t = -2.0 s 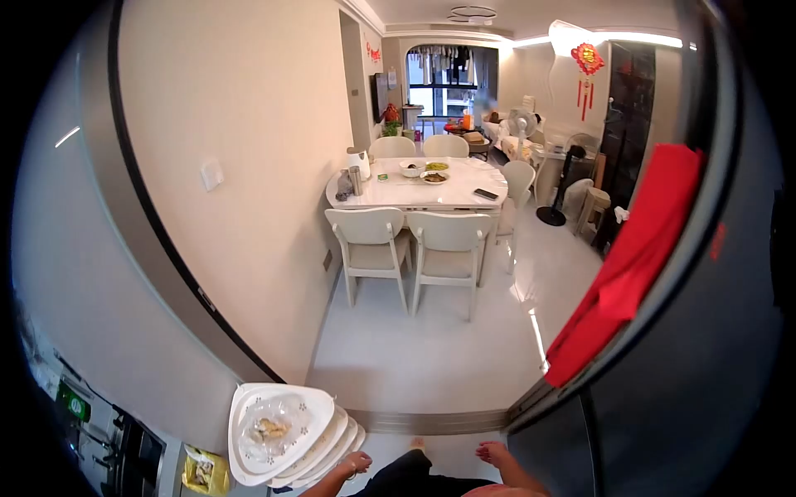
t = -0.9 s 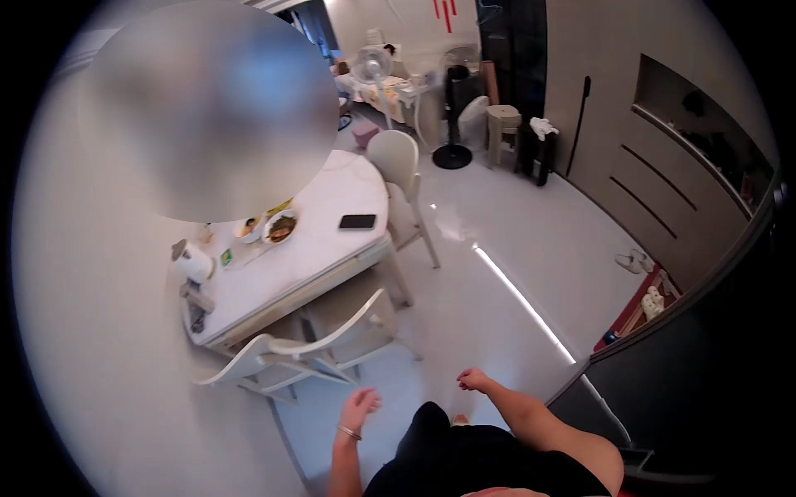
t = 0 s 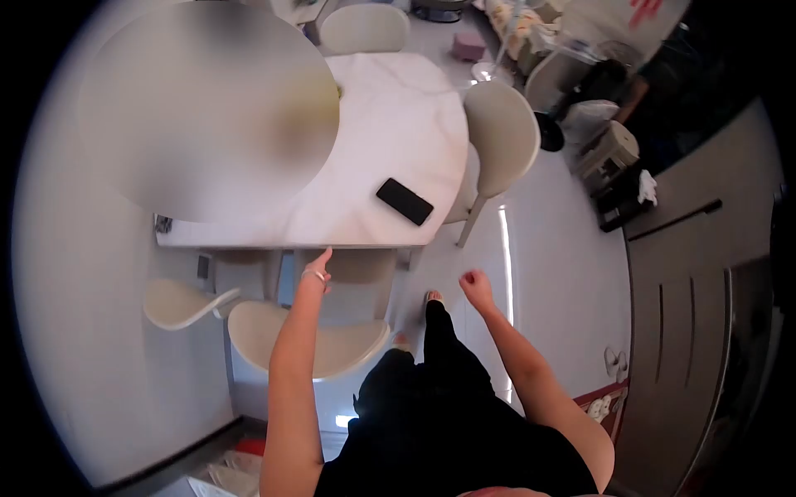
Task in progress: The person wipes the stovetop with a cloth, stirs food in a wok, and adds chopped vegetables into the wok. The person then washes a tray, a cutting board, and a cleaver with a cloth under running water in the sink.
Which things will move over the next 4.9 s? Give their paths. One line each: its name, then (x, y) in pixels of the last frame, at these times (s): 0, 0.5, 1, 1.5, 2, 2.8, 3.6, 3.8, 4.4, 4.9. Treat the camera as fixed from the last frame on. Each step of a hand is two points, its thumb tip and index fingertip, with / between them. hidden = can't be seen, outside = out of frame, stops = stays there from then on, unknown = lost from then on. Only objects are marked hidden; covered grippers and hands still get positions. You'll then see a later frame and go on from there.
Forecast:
black smartphone: (404, 201) (399, 197) (394, 203) (394, 203) (399, 206) (394, 199) (385, 191) (381, 198) (375, 287) hidden
left hand: (332, 249)/(324, 262) (343, 220)/(318, 256) (332, 213)/(321, 253) (312, 238)/(324, 246) (313, 221)/(324, 248) (312, 221)/(326, 256) (332, 215)/(327, 248) (346, 220)/(318, 240) (349, 429)/(338, 426) (368, 489)/(369, 485)
right hand: (461, 280)/(466, 280) (407, 214)/(415, 186) (402, 217)/(407, 188) (403, 216)/(407, 189) (428, 208)/(438, 200) (415, 220)/(423, 193) (404, 221)/(406, 189) (418, 218)/(415, 193) (384, 402)/(380, 399) (341, 407)/(346, 407)

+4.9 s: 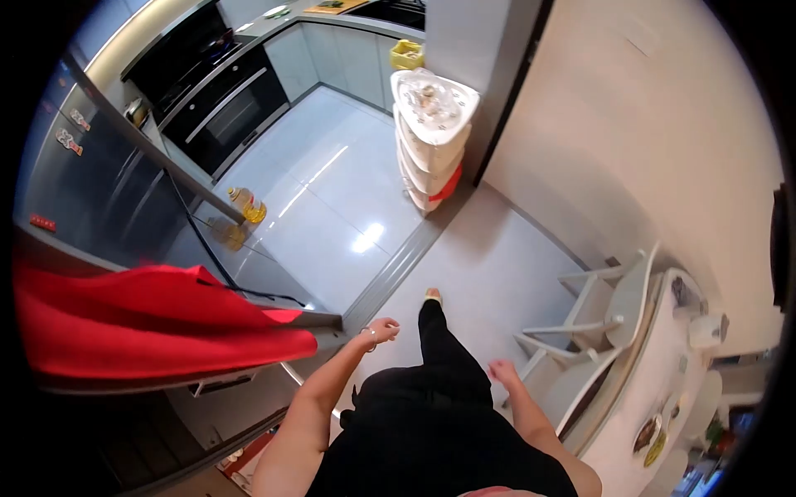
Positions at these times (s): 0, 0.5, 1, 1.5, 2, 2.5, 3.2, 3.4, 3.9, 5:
green and white striped cloth: hidden (281, 14) (281, 14) (281, 14) (281, 14) (281, 14) (281, 14) (281, 13) (311, 5) (243, 37)
left hand: (398, 329)/(397, 328) (334, 239)/(335, 241) (294, 251)/(297, 254) (277, 124)/(280, 124) (261, 137)/(263, 138) (253, 93)/(254, 94) (255, 101)/(258, 102) (252, 81)/(253, 83) (247, 78)/(248, 82) (258, 83)/(260, 86)
right hand: (490, 366)/(487, 369) (481, 269)/(487, 273) (366, 118)/(365, 122) (341, 90)/(340, 93) (310, 57)/(309, 59) (302, 42)/(301, 44) (281, 13)/(280, 13) (279, 9)/(279, 8) (307, 3)/(308, 1) (245, 34)/(241, 33)

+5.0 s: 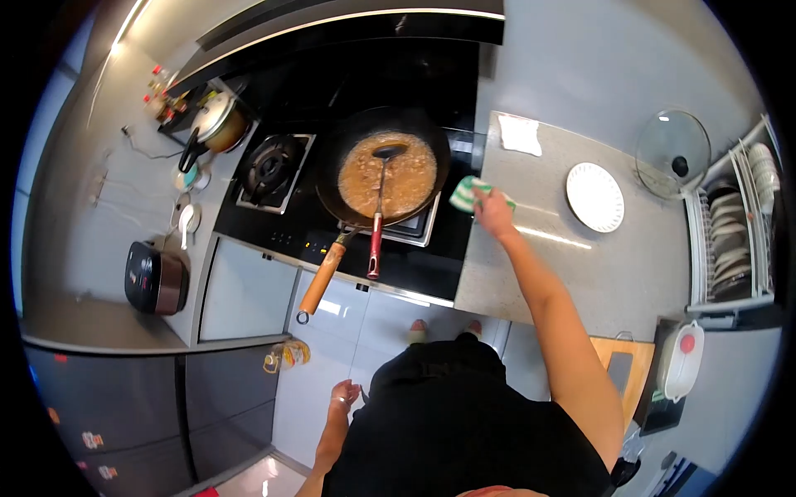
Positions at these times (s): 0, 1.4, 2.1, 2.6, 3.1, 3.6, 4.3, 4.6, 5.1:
green and white striped cloth: (475, 195) (532, 219) (538, 225) stops
spatula with red handle: (379, 209) (379, 209) (379, 209) (381, 205) (383, 191) (383, 218) (419, 193) (393, 196) (377, 215)
left hand: (349, 379)/(351, 379) (371, 409)/(376, 412) (307, 294)/(318, 294) (322, 273)/(340, 284) (315, 276)/(331, 287) stops
right hand: (477, 206)/(475, 190) (525, 241)/(529, 223) (373, 255)/(384, 221) (372, 264)/(383, 233) (381, 254)/(382, 227) (387, 283)/(392, 259) (404, 246)/(415, 228) (384, 258)/(395, 238) (376, 281)/(387, 264)

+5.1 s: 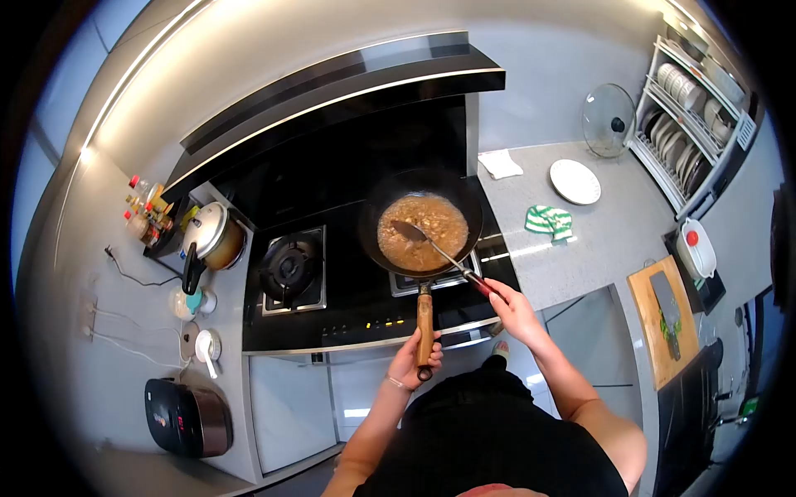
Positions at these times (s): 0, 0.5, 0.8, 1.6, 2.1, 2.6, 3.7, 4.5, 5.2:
green and white striped cloth: (549, 222) (549, 222) (549, 222) (549, 222) (549, 222) (549, 222) (548, 221) (497, 305) (327, 407)
spatula with red handle: (446, 257) (444, 244) (440, 231) (448, 236) stops
left hand: (417, 330)/(439, 334) (415, 330)/(437, 335) (415, 330)/(437, 335) (368, 388)/(373, 382) (369, 383)/(374, 377) (374, 378)/(380, 373) (393, 388)/(396, 383) (391, 396)/(397, 391) (307, 399)/(319, 393)
right hand: (492, 295)/(488, 281) (494, 271)/(477, 253) (476, 270)/(465, 249) (534, 480)/(496, 475) (528, 483)/(490, 470) (540, 487)/(534, 472) (561, 233)/(560, 228) (490, 323)/(492, 310) (312, 408)/(307, 402)

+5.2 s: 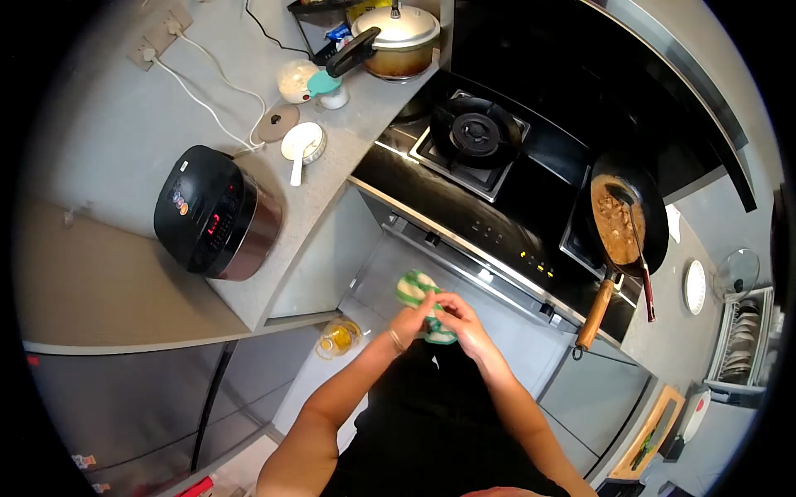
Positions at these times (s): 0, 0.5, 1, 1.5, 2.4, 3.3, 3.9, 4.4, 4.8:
green and white striped cloth: (424, 306) (398, 233) (389, 188) (405, 126) (440, 105) (479, 106) (492, 126) (503, 126) (501, 166)
left hand: (430, 294)/(441, 292) (389, 219)/(383, 232) (416, 183)/(406, 164) (410, 121)/(422, 105) (441, 92)/(456, 87) (493, 105)/(499, 108) (504, 128)/(510, 131) (509, 123)/(515, 126) (501, 163)/(513, 159)
right hand: (439, 312)/(434, 300) (519, 357)/(518, 355) (497, 387)/(494, 387) (504, 345)/(502, 344) (490, 354)/(489, 353) (474, 367)/(473, 366) (445, 384)/(443, 382) (492, 356)/(491, 355) (449, 378)/(448, 378)

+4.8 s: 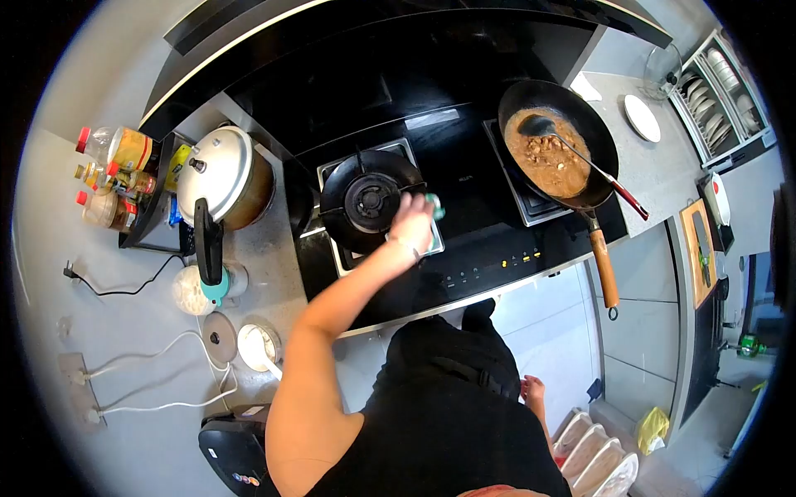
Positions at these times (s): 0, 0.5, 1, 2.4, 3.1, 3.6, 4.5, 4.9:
green and white striped cloth: (420, 212) (420, 206) (414, 212) (432, 131) (455, 150) (482, 202) (339, 317) (423, 287)
left hand: (423, 222)/(429, 207) (431, 212)/(424, 203) (425, 215)/(420, 205) (448, 133)/(448, 117) (470, 156)/(478, 144) (487, 222)/(510, 206) (344, 328)/(341, 302) (433, 292)/(434, 264)
right hand: (527, 376)/(525, 376) (533, 363)/(531, 361) (525, 377)/(523, 376) (540, 375)/(538, 374) (552, 344)/(550, 344) (532, 373)/(530, 374) (539, 348)/(536, 349) (570, 321)/(566, 322)

